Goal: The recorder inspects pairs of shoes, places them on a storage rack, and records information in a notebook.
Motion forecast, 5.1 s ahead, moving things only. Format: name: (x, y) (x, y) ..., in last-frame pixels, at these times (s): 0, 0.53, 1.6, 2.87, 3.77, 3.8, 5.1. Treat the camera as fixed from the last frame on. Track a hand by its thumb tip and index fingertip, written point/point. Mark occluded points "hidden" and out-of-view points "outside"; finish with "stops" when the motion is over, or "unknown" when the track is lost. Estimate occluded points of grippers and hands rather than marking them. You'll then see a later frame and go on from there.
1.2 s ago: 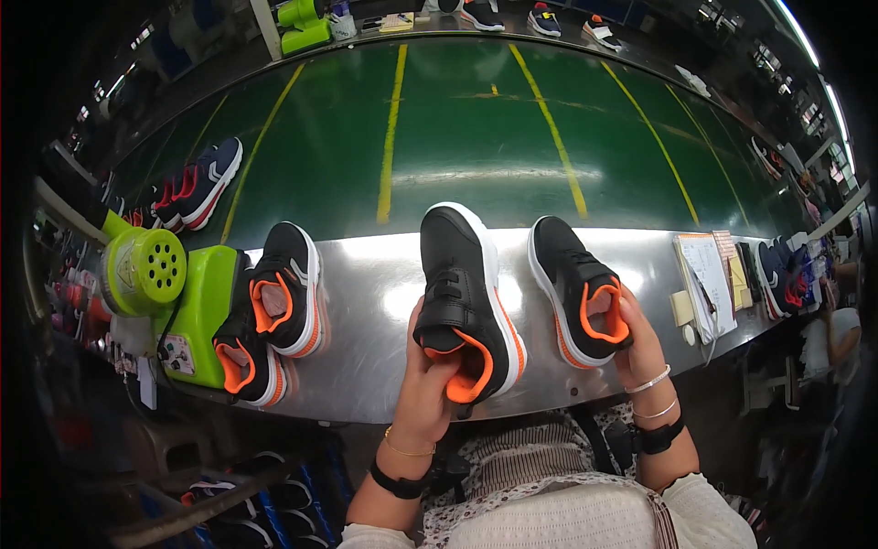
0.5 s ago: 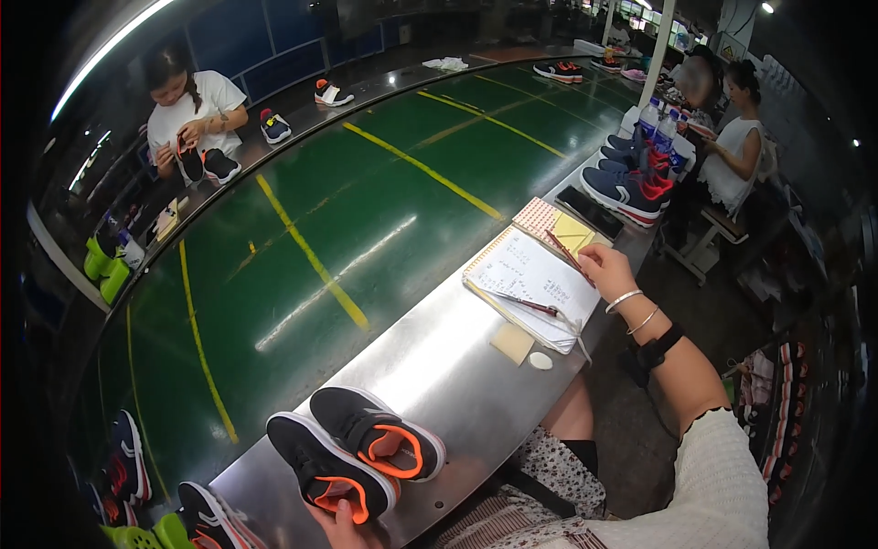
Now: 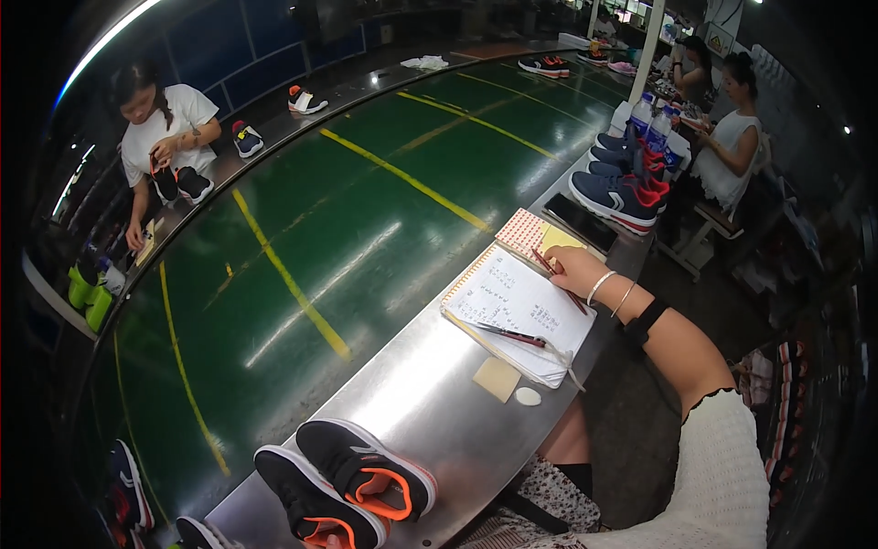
black sneaker with orange lining: (317, 502) (314, 502) hidden (305, 499) (293, 486) (293, 486) (332, 532)
right hand: (556, 273)/(547, 259) (568, 254)/(562, 253) (597, 446)/(594, 446) (560, 260)/(556, 253) (544, 247)/(545, 246) (544, 247)/(545, 246) outside

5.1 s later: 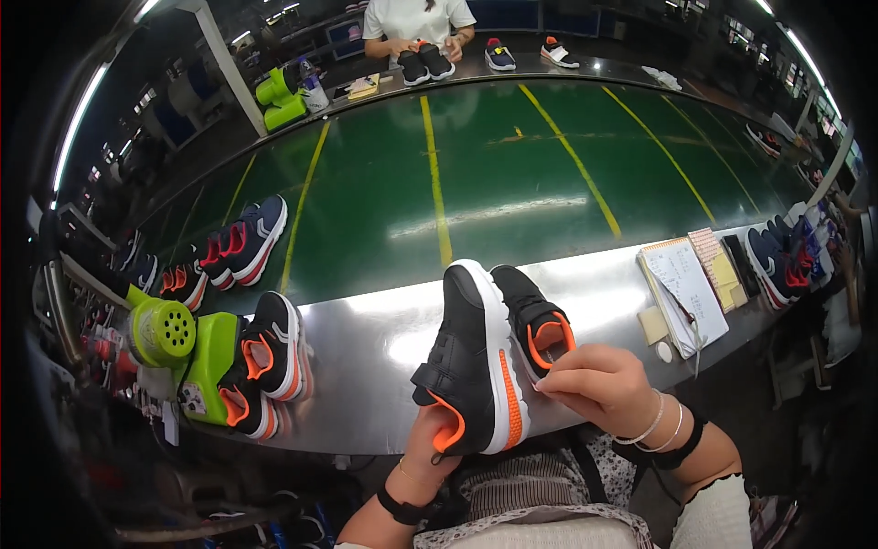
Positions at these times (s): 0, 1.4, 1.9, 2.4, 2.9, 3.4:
black sneaker with orange lining: (473, 361) (470, 351) (540, 344) hidden hidden hidden
black sneaker with orange lining: (534, 321) (522, 322) (564, 333) hidden hidden hidden
left hand: (458, 402)/(474, 374) (476, 393)/(450, 356) (450, 446)/(467, 444) (429, 411)/(442, 409) (415, 397)/(430, 396) (439, 427)/(448, 432)
right hand: (558, 393)/(549, 381) (542, 403)/(532, 360) (567, 393)/(578, 352) unknown

